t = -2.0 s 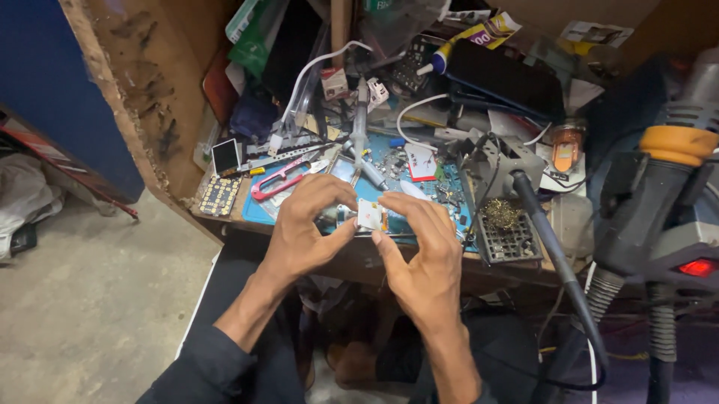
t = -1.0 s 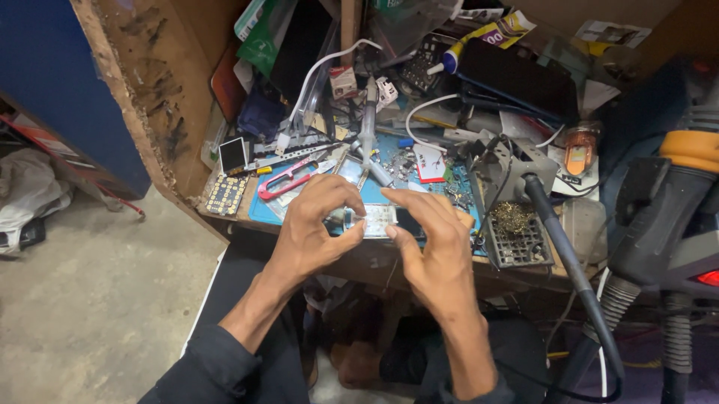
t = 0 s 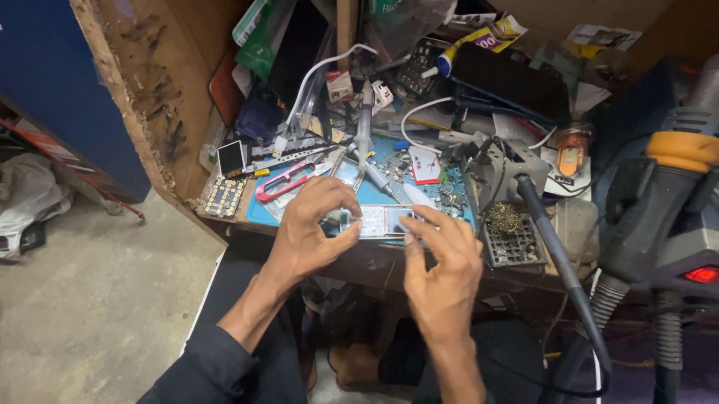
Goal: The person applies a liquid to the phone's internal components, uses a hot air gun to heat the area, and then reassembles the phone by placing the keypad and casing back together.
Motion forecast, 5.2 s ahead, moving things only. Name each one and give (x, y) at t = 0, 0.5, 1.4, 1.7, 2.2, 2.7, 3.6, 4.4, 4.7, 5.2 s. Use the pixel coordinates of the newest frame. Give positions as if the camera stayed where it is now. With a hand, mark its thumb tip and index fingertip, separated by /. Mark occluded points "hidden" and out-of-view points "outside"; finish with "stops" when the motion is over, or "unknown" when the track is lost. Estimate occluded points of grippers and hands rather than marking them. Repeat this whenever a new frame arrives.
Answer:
white and blue phone body with screen: (375, 222) (374, 222) (373, 222) (374, 222) (380, 221) (380, 221) (386, 257) (382, 266) stops
left hand: (357, 227)/(352, 215) (357, 225)/(352, 213) (343, 220)/(349, 204) (342, 217)/(347, 202) (336, 210)/(341, 193) (348, 246)/(353, 189) (368, 293)/(342, 252) (371, 274)/(364, 250) (366, 272)/(361, 247) (364, 271)/(358, 246)
right hand: (407, 238)/(404, 219) (400, 240)/(397, 222) (383, 247)/(377, 228) (406, 249)/(403, 227) (387, 284)/(380, 269) (377, 284)/(369, 271) (398, 279)/(396, 255) (394, 283)/(394, 259) stops

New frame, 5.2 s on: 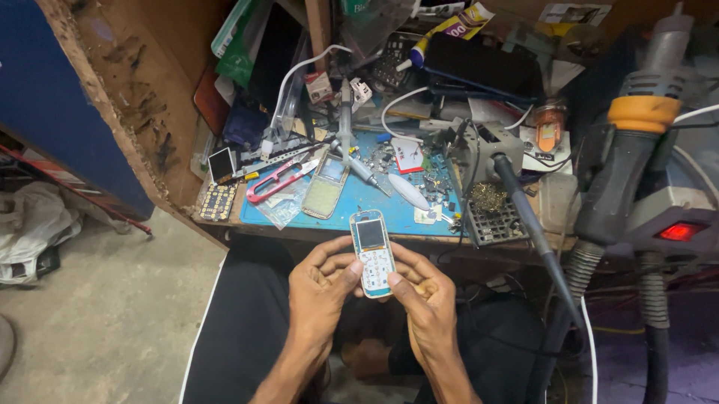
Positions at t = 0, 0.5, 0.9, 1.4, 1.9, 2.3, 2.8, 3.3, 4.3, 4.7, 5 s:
white and blue phone body with screen: (373, 254) (374, 252) (374, 253) (372, 253) (375, 254) (373, 254) (377, 242) (373, 227) (367, 217) stops
gold phone front casing: (326, 184) (326, 184) (326, 184) (326, 184) (326, 184) (326, 184) (326, 184) (326, 184) (291, 201) (371, 252) (388, 267)
gold rubber phone keypad: (320, 199) (320, 199) (320, 199) (320, 199) (320, 199) (320, 199) (320, 199) (320, 199) (284, 215) (357, 266) (377, 286)
left hand: (361, 263)/(354, 240) (361, 265)/(353, 237) (367, 270)/(364, 259) (371, 279)/(366, 263) (355, 264)/(352, 243) (356, 263)/(363, 242) (309, 220)/(297, 196) (337, 214)/(306, 164) (296, 228)/(271, 204) (362, 287)/(335, 242) (375, 284)/(369, 255)
right hand: (391, 276)/(388, 246) (390, 277)/(389, 245) (392, 279)/(395, 241) (393, 281)/(389, 258) (399, 276)/(391, 258) (401, 277)/(393, 252) (400, 268)/(406, 236) (394, 256)/(405, 241) (408, 253)/(413, 246) (434, 269)/(426, 243) (406, 276)/(412, 244)

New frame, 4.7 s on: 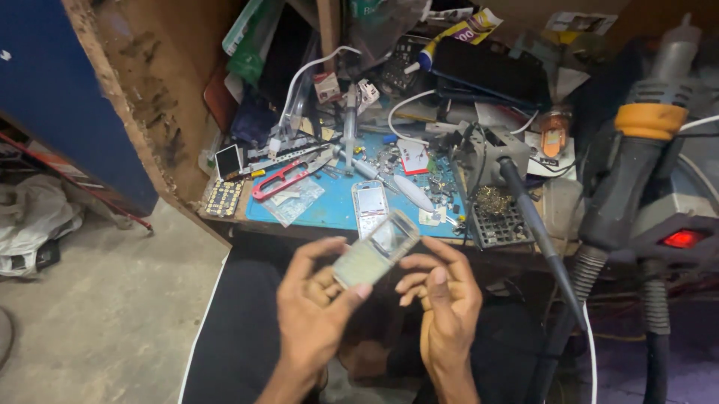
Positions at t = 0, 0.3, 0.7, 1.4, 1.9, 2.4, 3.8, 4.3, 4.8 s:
gold phone front casing: (376, 251) (390, 266) (383, 272) (395, 273) (404, 272) (396, 253) (383, 261) (388, 265) (405, 264)
gold rubber phone keypad: (361, 266) (379, 286) (372, 296) (380, 294) (389, 298) (395, 279) (385, 283) (388, 288) (368, 280)
left hand: (365, 287)/(339, 242) (378, 284)/(372, 255) (375, 280)/(376, 274) (386, 286)/(384, 284) (386, 288)/(388, 286) (375, 277)/(385, 265) (365, 275)/(373, 252) (375, 286)/(380, 263) (349, 272)/(355, 263)
right hand: (437, 270)/(429, 244) (408, 277)/(415, 245) (391, 286)/(409, 251) (401, 283)/(421, 252) (407, 283)/(423, 271) (371, 310)/(401, 253) (397, 285)/(401, 260) (379, 300)/(401, 260) (405, 288)/(408, 243)

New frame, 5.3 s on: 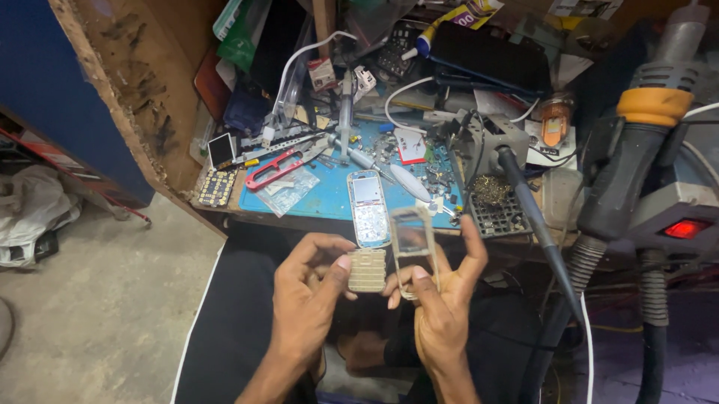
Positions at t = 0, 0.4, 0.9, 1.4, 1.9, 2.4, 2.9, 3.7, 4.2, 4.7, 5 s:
gold phone front casing: (415, 251) (409, 252) (395, 257) (390, 261) (399, 259) (394, 257) (393, 255) (387, 257) (387, 259) (401, 260) (392, 254)
gold rubber phone keypad: (366, 270) (375, 277) (383, 274) (379, 280) (393, 285) (388, 284) (390, 273) (381, 275) (379, 280) (392, 275) (385, 270)
left hand: (347, 259)/(350, 248) (358, 263)/(362, 252) (373, 273)/(375, 255) (378, 274)/(376, 271) (383, 276)/(386, 253) (379, 275)/(378, 256) (373, 276)/(376, 265) (375, 274)/(373, 268) (375, 274)/(373, 270) (384, 282)/(383, 261) (376, 278)/(375, 255)
right hand: (418, 268)/(464, 220) (446, 298)/(400, 242) (390, 279)/(384, 273) (387, 282)/(380, 278) (395, 281)/(388, 271) (394, 281)/(386, 269) (396, 279)/(387, 282) (388, 281)/(380, 278) (394, 281)/(384, 277) (407, 273)/(393, 270) (392, 280)/(385, 271)

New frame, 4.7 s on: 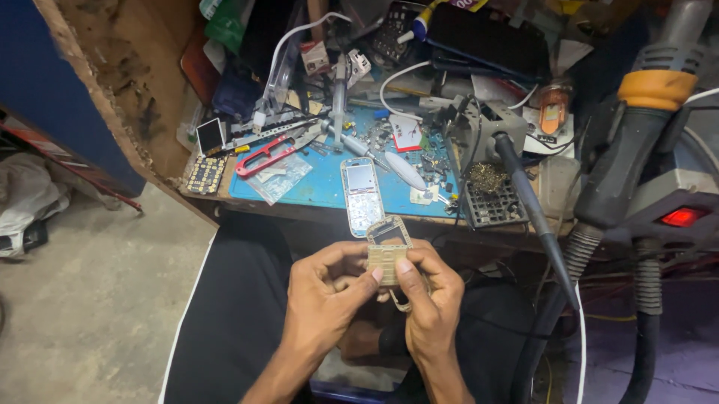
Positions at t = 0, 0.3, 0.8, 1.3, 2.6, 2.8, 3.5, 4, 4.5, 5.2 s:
gold phone front casing: (395, 249) (387, 243) (382, 244) (384, 254) (325, 252) (316, 252) (321, 188) (322, 186) (313, 199) (282, 207)
gold rubber phone keypad: (386, 265) (379, 259) (375, 259) (377, 255) (370, 275) (366, 282) (388, 178) (347, 213) (374, 207) (304, 239)
left hand: (378, 271)/(377, 250) (370, 268)/(369, 245) (367, 265)/(366, 245) (367, 259)/(367, 250) (308, 231)/(314, 208) (295, 228)/(299, 208) (280, 160)/(310, 126) (282, 169)/(310, 132) (277, 172)/(305, 160) (212, 176)/(292, 142)
right hand: (401, 263)/(387, 260) (386, 269)/(379, 261) (394, 265)/(379, 257) (408, 262)/(389, 232) (390, 276)/(378, 267) (394, 282)/(382, 273) (399, 175)/(401, 149) (358, 216)/(362, 198) (382, 209)/(386, 193) (298, 261)/(309, 237)

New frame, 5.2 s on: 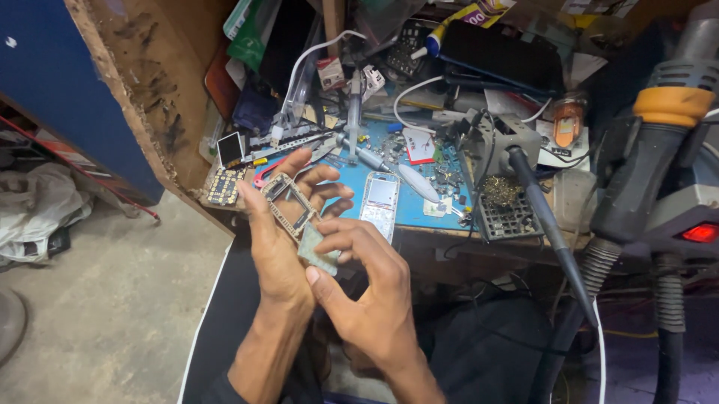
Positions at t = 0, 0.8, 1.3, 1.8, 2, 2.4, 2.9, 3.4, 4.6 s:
gold phone front casing: (298, 218) (307, 219) (306, 222) (311, 225) (319, 226) (367, 220) (376, 225) (374, 221) (359, 229)
gold rubber phone keypad: (319, 249) (327, 242) (323, 242) (326, 247) (333, 249) (377, 242) (383, 246) (380, 242) (369, 250)
left hand: (232, 188)/(308, 154) (239, 190)/(316, 160) (234, 191)/(316, 159) (235, 187)/(322, 155) (250, 187)/(337, 155) (365, 233)/(364, 225) (377, 251)/(371, 223) (378, 256)/(364, 211) (366, 250)/(354, 231)
right hand: (313, 271)/(324, 248) (319, 259)/(333, 230) (311, 265)/(327, 235) (352, 239)/(352, 224) (349, 242)/(344, 235) (391, 237)/(388, 236) (397, 252)/(397, 245) (395, 258)/(395, 236) (371, 270)/(385, 237)

